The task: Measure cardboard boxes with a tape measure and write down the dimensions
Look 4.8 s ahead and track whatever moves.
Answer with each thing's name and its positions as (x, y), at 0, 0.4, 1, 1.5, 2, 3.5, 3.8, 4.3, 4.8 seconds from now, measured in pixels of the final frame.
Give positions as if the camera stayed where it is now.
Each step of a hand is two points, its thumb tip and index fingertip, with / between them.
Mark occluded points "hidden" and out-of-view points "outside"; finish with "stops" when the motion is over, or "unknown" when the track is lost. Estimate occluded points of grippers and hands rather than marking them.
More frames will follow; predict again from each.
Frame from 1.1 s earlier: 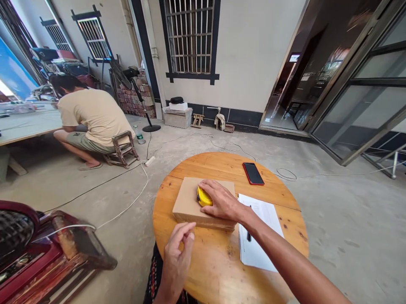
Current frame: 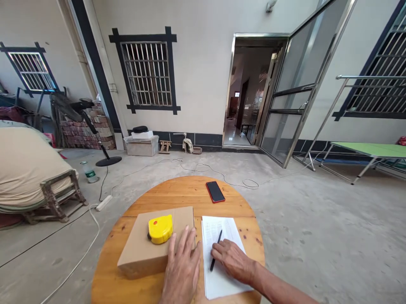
black pen: (216, 251) (245, 233) (268, 253) (254, 254) (226, 241) (219, 242) stops
left hand: (198, 255)/(203, 243) (183, 256)/(194, 246) (219, 293)/(226, 276) (215, 288)/(216, 269) (216, 282)/(216, 271) (208, 274)/(214, 260) stops
right hand: (219, 256)/(216, 261) (246, 234)/(240, 231) (267, 249)/(260, 244) (248, 254)/(245, 246) (215, 237)/(213, 240) (208, 240)/(208, 247) stops

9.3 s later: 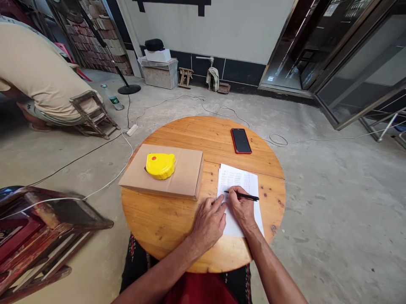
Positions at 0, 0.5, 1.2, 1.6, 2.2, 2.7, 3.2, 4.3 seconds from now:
yellow tape measure: (160, 165) (160, 165) (160, 165) (160, 165) (160, 165) (160, 165) (160, 165) (229, 196)
brown cardboard box: (162, 173) (162, 173) (162, 173) (162, 173) (162, 173) (162, 173) (162, 173) (181, 190)
black pen: (242, 195) (241, 195) (251, 195) (255, 203) (239, 208) (231, 205) (231, 205) hidden
left hand: (222, 214)/(229, 205) (222, 214)/(228, 205) (222, 214)/(228, 205) (222, 215)/(228, 207) (225, 228)/(229, 217) (216, 239)/(224, 230) (160, 224)/(167, 214) (146, 215)/(143, 198)
right hand: (231, 189)/(228, 194) (230, 189)/(228, 194) (239, 186)/(236, 190) (241, 188)/(238, 188) (247, 199)/(233, 189) (246, 205)/(235, 195) (173, 183)/(173, 160) (235, 200)/(231, 189)

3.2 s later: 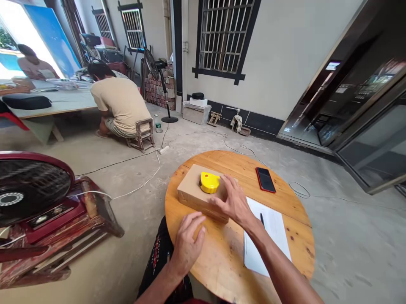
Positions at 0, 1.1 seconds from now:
yellow tape measure: (210, 182) (265, 220)
brown cardboard box: (203, 194) (212, 209)
left hand: (202, 231)/(209, 224) (188, 221)/(184, 207)
right hand: (218, 198)/(221, 180) (272, 222)/(267, 214)

